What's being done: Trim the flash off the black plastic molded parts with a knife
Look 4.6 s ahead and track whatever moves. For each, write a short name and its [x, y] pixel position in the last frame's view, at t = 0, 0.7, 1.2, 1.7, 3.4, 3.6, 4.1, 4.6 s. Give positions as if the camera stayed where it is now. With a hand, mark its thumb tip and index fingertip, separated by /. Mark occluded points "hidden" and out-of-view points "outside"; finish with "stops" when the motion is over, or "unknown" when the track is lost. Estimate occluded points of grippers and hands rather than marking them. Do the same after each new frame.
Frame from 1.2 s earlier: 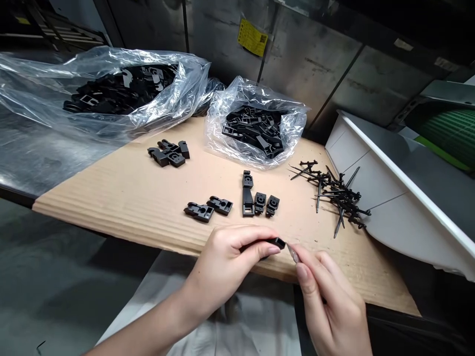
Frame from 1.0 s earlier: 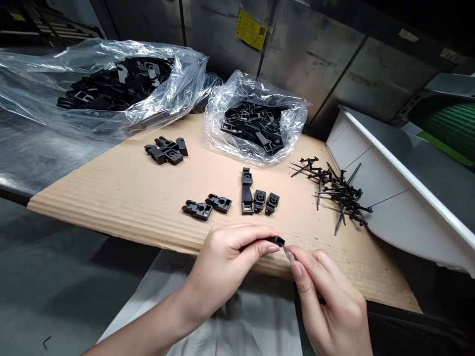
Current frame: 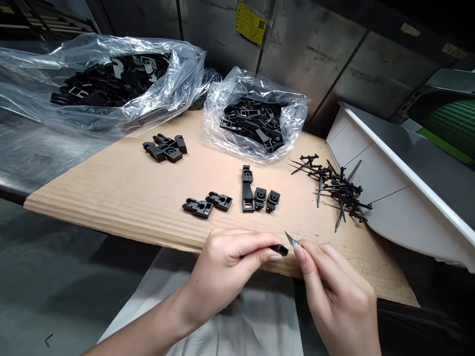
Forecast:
utility knife: [298, 249] [299, 258] [296, 259] [296, 265] [327, 269] [324, 272] [322, 281] [324, 284]
long black plastic lever: [247, 198] [247, 198] [247, 198] [247, 198] [247, 198] [247, 198] [250, 202] [259, 202]
small square black clip: [260, 198] [260, 198] [260, 198] [260, 198] [260, 198] [260, 198] [260, 197] [273, 199]
left hand: [275, 247]/[287, 246] [272, 259]/[287, 253] [268, 255]/[286, 253] [268, 249]/[287, 251] [249, 154]/[265, 168] [241, 192]/[250, 198] [246, 206]/[247, 193] [254, 211]/[251, 202]
right hand: [299, 260]/[291, 253] [300, 271]/[293, 256] [303, 272]/[293, 257] [301, 278]/[289, 261] [319, 250]/[310, 240] [313, 247]/[305, 238] [310, 249]/[306, 239] [311, 251]/[302, 244]

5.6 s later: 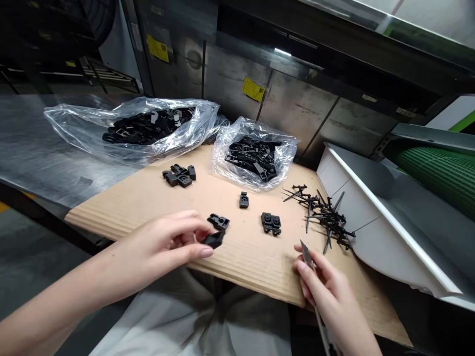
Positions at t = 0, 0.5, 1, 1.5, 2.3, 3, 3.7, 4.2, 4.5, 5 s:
utility knife: [318, 302] [304, 274] [291, 270] [299, 302] [319, 313] [340, 312] [331, 310] [326, 310] [319, 297] [294, 262]
long black plastic lever: [212, 239] [232, 222] [257, 260] [260, 261] [258, 260] [260, 264] [258, 264] [289, 260] [259, 249] [255, 251]
black plastic buckle clip: [216, 224] [235, 207] [232, 210] stops
black plastic buckle clip: [220, 220] [237, 203] stops
small square black clip: [266, 222] [246, 220] stops
small square black clip: [275, 224] [254, 216] stops
left hand: [217, 242]/[218, 242] [241, 228]/[238, 223] [264, 265]/[265, 262] [263, 261]/[261, 264] [256, 249]/[260, 259] [256, 250]/[257, 262] [257, 252]/[259, 261] [276, 252]/[279, 235] [269, 239]/[268, 228] [268, 240]/[269, 239]
right hand: [297, 260]/[292, 247] [279, 231]/[272, 229] [290, 282]/[280, 265] [277, 282]/[273, 268] [290, 290]/[279, 276] [288, 284]/[273, 270] [276, 275]/[274, 272] [292, 279]/[287, 277] [303, 282]/[295, 253] [291, 265]/[286, 256]

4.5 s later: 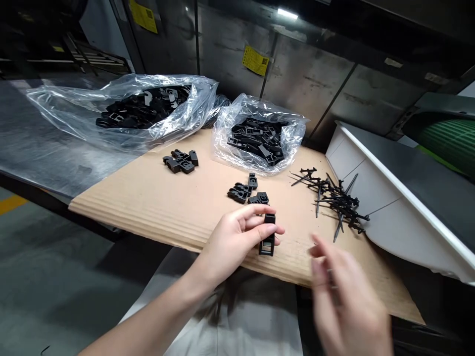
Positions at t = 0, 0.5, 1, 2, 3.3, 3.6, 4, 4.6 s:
utility knife: [333, 282] [303, 246] [306, 267] [293, 267] [293, 259] [291, 250] [289, 254] [299, 300]
long black plastic lever: [268, 234] [266, 237] [262, 236] [263, 243] [265, 239] [267, 240] stops
left hand: [278, 224]/[276, 212] [277, 225]/[277, 223] [275, 241]/[277, 238] [274, 248]/[280, 243] [268, 240]/[286, 237] stops
right hand: [315, 267]/[306, 238] [300, 248]/[295, 240] [300, 273]/[291, 257] [287, 272]/[278, 263] [294, 264]/[284, 259] [291, 256]/[280, 248] [286, 257]/[278, 271] [287, 253]/[285, 272]

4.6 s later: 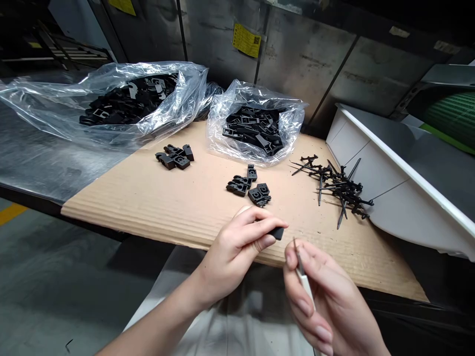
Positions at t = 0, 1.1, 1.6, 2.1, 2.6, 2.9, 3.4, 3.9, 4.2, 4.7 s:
utility knife: [307, 292] [310, 260] [311, 266] [311, 255] [301, 247] [290, 256] [308, 260] [293, 258] [305, 255] [309, 243]
black plastic buckle clip: [252, 173] [248, 172] [276, 218] [278, 235] [272, 239] [270, 239] [270, 242] [273, 245] [272, 238] [275, 232]
left hand: [273, 236]/[291, 229] [246, 171]/[258, 177] [274, 224]/[286, 211] [270, 236]/[288, 219] [275, 243]/[286, 239] [276, 248]/[283, 249] [268, 248]/[287, 236] [265, 245]/[285, 239] [269, 244]/[284, 235] [283, 252]/[286, 237]
right hand: [292, 245]/[291, 265] [304, 230]/[295, 222] [313, 233]/[300, 219] [287, 246]/[284, 233] [298, 255]/[287, 233] [287, 263]/[274, 249] [308, 256]/[296, 259] [289, 257]/[285, 278] [300, 259]/[289, 260] [304, 245]/[293, 247]

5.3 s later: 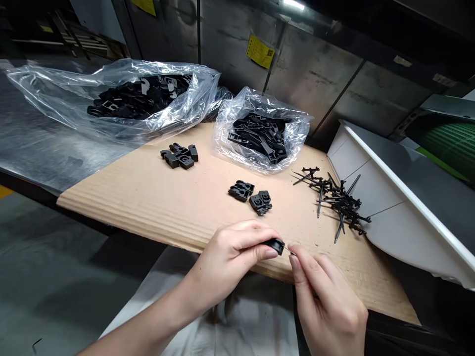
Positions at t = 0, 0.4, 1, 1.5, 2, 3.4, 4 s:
utility knife: [295, 259] [304, 278] [292, 278] [305, 277] [300, 275] [308, 299] [294, 293]
black plastic buckle clip: [273, 245] [274, 251] [275, 257] [277, 251] [276, 254] [274, 265] [272, 281]
left hand: [274, 249]/[288, 246] [272, 251]/[287, 255] [272, 255]/[287, 262] [277, 256]/[287, 250] [276, 258]/[286, 267] [261, 259]/[284, 267] [267, 268]/[286, 281]
right hand: [294, 264]/[287, 250] [291, 269]/[277, 262] [288, 272]/[279, 293] [299, 286]/[293, 258] [293, 275]/[286, 256] [297, 273]/[286, 258] [286, 291]/[272, 292]

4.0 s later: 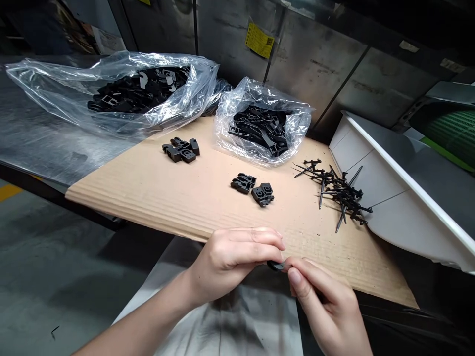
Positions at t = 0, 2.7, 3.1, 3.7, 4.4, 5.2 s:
utility knife: [295, 277] [433, 131] [428, 161] [327, 253] [307, 262] [316, 249]
black plastic buckle clip: [240, 186] [240, 186] [240, 186] [242, 185] [273, 226] [273, 234]
black molded sprue with parts: hidden [400, 163] [409, 175] hidden hidden hidden
right hand: [288, 275]/[274, 276] [421, 135]/[428, 132] [420, 157]/[423, 155] [294, 234]/[295, 220] [299, 262]/[289, 247] [315, 252]/[302, 245]

